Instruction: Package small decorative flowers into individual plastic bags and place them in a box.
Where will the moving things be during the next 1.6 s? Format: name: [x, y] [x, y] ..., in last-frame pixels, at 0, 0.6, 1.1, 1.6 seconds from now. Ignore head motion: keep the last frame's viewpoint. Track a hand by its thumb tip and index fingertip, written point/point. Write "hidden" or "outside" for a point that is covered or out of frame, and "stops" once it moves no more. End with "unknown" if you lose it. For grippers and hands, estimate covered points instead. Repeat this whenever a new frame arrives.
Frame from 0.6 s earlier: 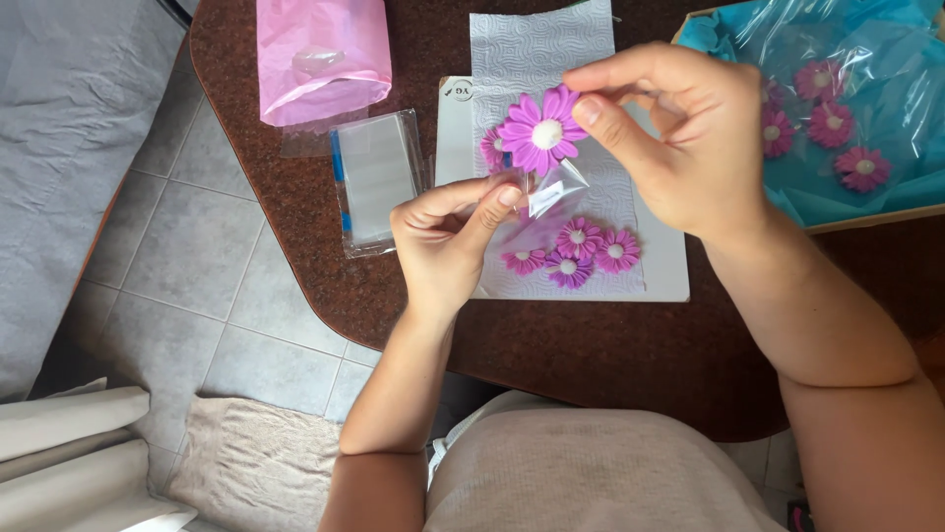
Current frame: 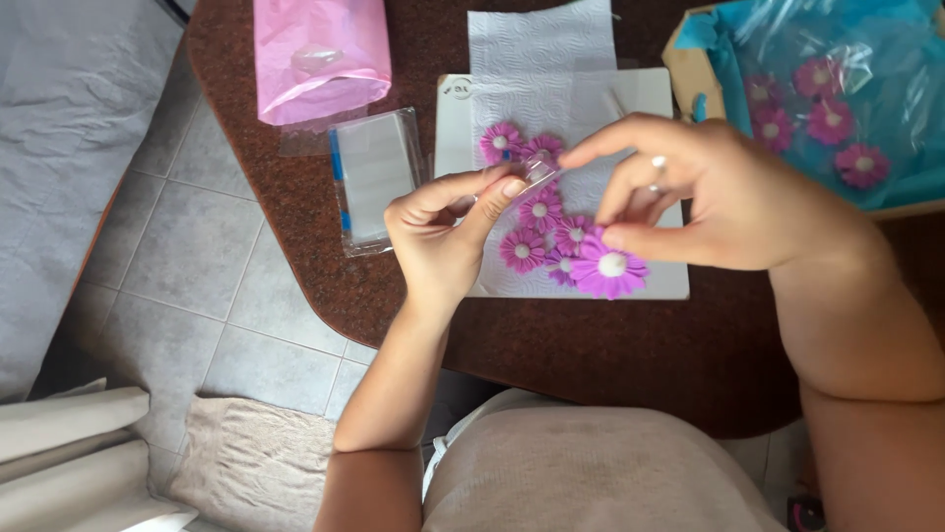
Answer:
purple flower with white center: [610, 265] [593, 256] [588, 247] [629, 281]
small clear plastic bag: [529, 182] [554, 192] [544, 190] [545, 200]
left hand: [518, 187]/[505, 171] [565, 229]/[570, 201] [546, 215]/[547, 223] [574, 276]/[572, 264]
right hand: [604, 242]/[562, 172] [582, 238]/[575, 225] [579, 238]/[588, 234] [618, 253]/[629, 247]

